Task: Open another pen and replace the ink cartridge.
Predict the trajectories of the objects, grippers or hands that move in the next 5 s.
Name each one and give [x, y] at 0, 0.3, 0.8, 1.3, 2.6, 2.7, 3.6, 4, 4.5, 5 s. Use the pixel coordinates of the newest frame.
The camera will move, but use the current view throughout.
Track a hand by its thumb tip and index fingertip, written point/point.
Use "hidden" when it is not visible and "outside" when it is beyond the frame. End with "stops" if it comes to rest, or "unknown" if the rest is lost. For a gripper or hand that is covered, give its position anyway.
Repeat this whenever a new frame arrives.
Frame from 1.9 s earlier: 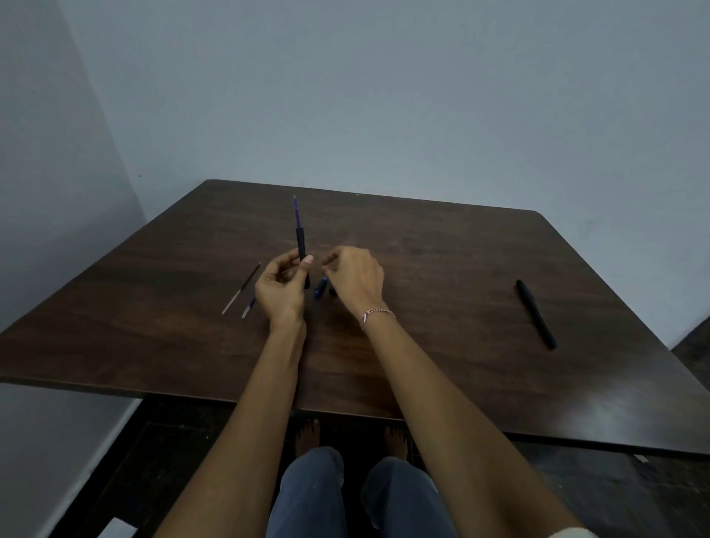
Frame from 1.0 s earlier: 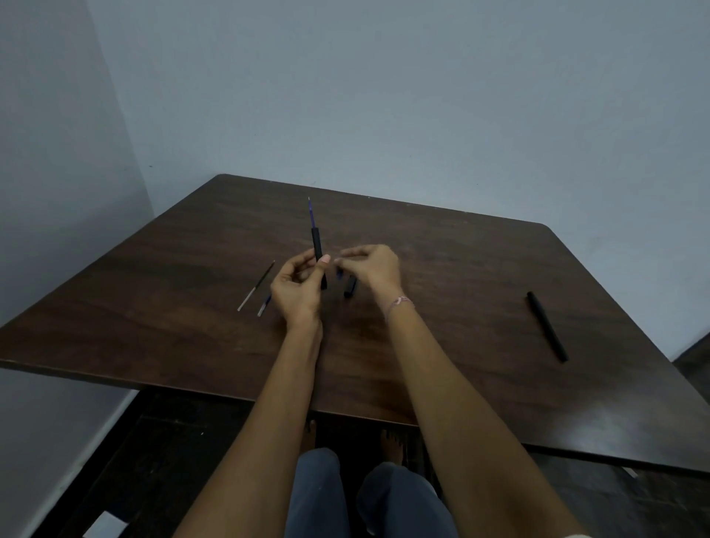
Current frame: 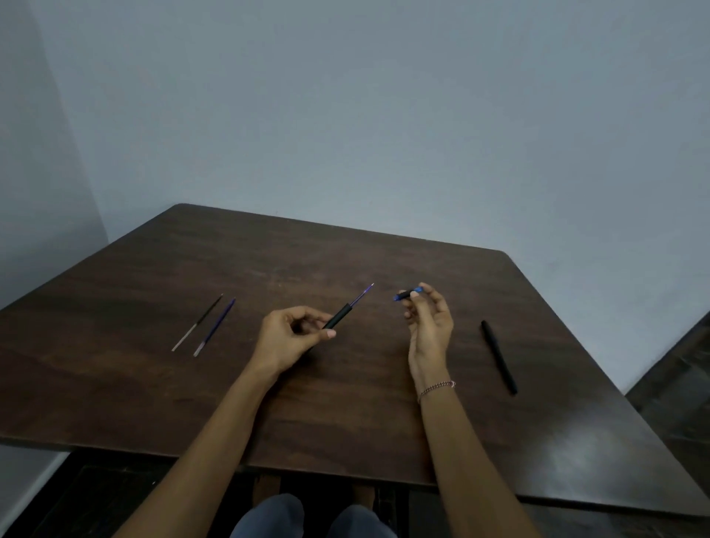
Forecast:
black pen barrel with blue refill: [331, 324] [334, 329] [334, 329] [334, 332] [335, 331] [335, 332] [341, 336] stops
black pen grip with blue tip: [409, 293] [402, 289] [391, 292] [388, 295] [369, 303] stops
left hand: [335, 335]/[332, 319] [337, 340]/[335, 323] [337, 341]/[335, 324] [337, 342]/[337, 326] [337, 341]/[337, 326] [338, 340]/[336, 326] [346, 345]/[343, 332] stops
right hand: [409, 295]/[417, 286] [407, 291]/[418, 282] [394, 292]/[402, 280] [392, 292]/[399, 283] [368, 302]/[375, 291] [370, 301]/[375, 292] [370, 303]/[372, 290] [379, 300]/[373, 284] [378, 298]/[374, 292] [375, 305]/[368, 290]

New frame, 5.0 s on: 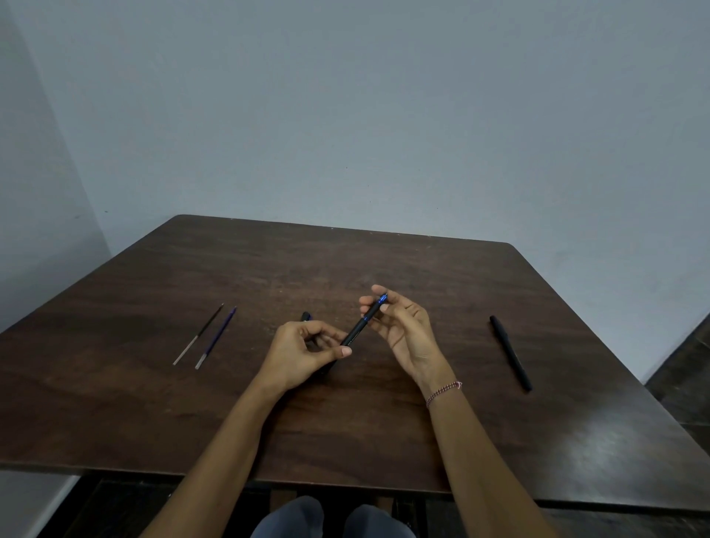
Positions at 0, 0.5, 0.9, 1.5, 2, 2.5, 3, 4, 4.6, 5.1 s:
black pen grip with blue tip: [375, 308] [376, 310] [373, 306] [374, 309] [374, 308] [375, 312] [372, 310] [372, 306] [371, 306] [357, 291]
left hand: [351, 351]/[347, 339] [352, 353]/[348, 341] [351, 352]/[346, 339] [352, 356]/[347, 341] [351, 355]/[345, 340] [353, 357]/[348, 342] [352, 356]/[347, 342] [350, 352]/[348, 340] [350, 351]/[350, 341] [339, 338]/[340, 329]
right hand: [378, 307]/[369, 291] [374, 304]/[378, 302] [381, 300]/[364, 293] [374, 302]/[378, 305] [370, 311]/[360, 291] [369, 313]/[371, 304] [382, 297]/[364, 288] [377, 304]/[375, 286] [373, 308]/[365, 287] [372, 303]/[363, 282]

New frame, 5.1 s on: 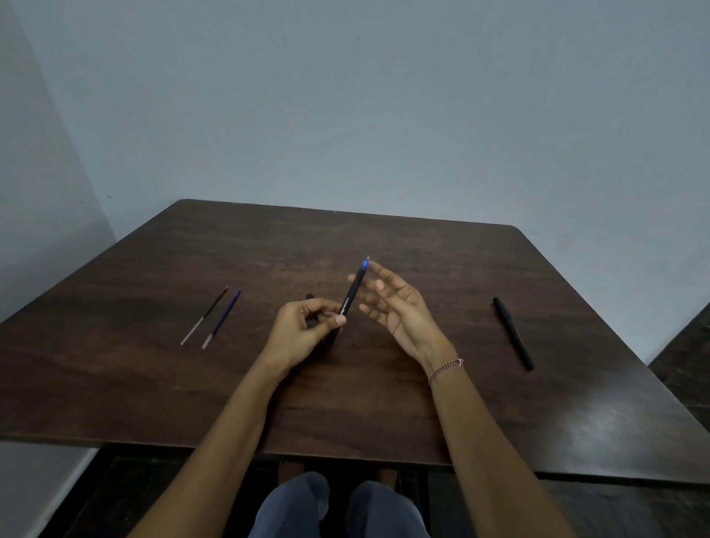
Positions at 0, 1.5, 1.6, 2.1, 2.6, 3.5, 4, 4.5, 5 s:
black pen barrel with blue refill: [343, 313] [318, 288] [324, 293] [335, 304] [341, 313] [350, 322] [351, 321] [348, 318] [359, 311]
black pen grip with blue tip: [361, 273] [319, 251] [329, 256] [353, 267] [367, 278] [378, 295] hidden hidden hidden
black pen cap: [311, 298] [358, 293] [367, 296] [398, 275] [402, 276] [400, 283] [391, 279] [373, 278] [396, 274]
left hand: [342, 320]/[343, 310] [322, 297]/[318, 294] [327, 302]/[323, 298] [337, 316]/[335, 308] [342, 323]/[340, 313] [349, 333]/[347, 324] [349, 332]/[347, 323] [348, 328]/[346, 321] [348, 341]/[350, 314]
right hand: [375, 284]/[366, 264] [361, 301]/[361, 288] [369, 298]/[373, 286] [398, 272]/[401, 267] [396, 274]/[396, 265] [405, 269]/[391, 279] [386, 276]/[400, 266] [358, 296]/[378, 265] [379, 285]/[403, 262]

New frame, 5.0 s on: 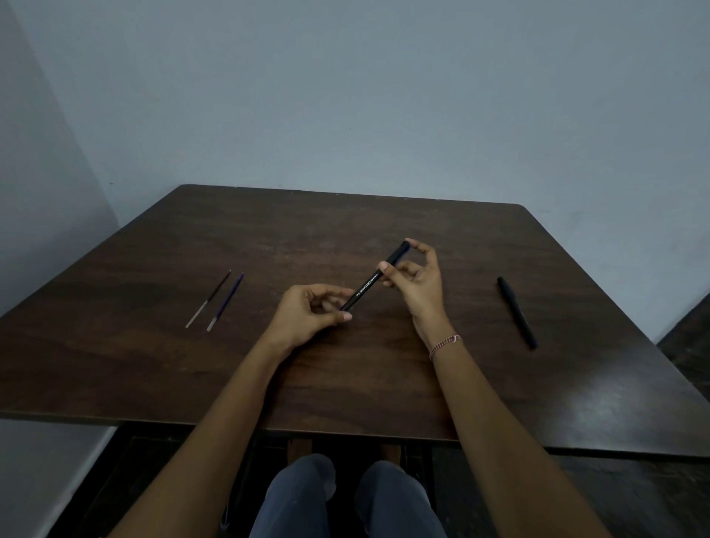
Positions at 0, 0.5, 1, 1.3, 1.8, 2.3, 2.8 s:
black pen barrel with blue refill: [361, 292] [364, 295] [370, 295] [403, 301] [491, 307] [505, 318] [510, 324]
black pen cap: [397, 254] [391, 259] [394, 263] [412, 273] [482, 280] [492, 290] hidden
left hand: [350, 321]/[352, 294] [352, 326]/[354, 300] [355, 330]/[357, 304] [405, 338]/[401, 298] [510, 345]/[494, 301] [532, 352]/[507, 305] [537, 353]/[509, 307]
right hand: [381, 265]/[405, 242] [369, 276]/[398, 250] [386, 261]/[398, 255] [416, 261]/[415, 258] [482, 269]/[478, 265] [493, 274]/[482, 274] [491, 278]/[485, 275]

